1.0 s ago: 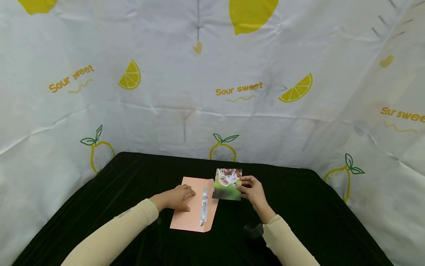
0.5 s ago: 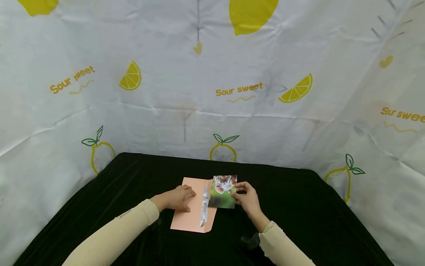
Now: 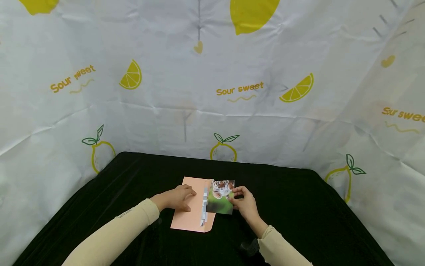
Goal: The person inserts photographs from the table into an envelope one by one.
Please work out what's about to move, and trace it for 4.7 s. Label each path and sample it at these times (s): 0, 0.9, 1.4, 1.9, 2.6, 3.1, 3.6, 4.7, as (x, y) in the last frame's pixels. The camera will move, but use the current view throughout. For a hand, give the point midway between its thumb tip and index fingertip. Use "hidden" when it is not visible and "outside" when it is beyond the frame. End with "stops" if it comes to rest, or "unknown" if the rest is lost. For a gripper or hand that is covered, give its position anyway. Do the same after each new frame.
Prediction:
tiger photograph: (220, 197) (217, 205) (213, 205) (212, 206) (211, 206) (211, 206) (209, 207) (208, 209)
right hand: (235, 197) (232, 204) (225, 203) (223, 199) (224, 200) (221, 201) (218, 201) (215, 202)

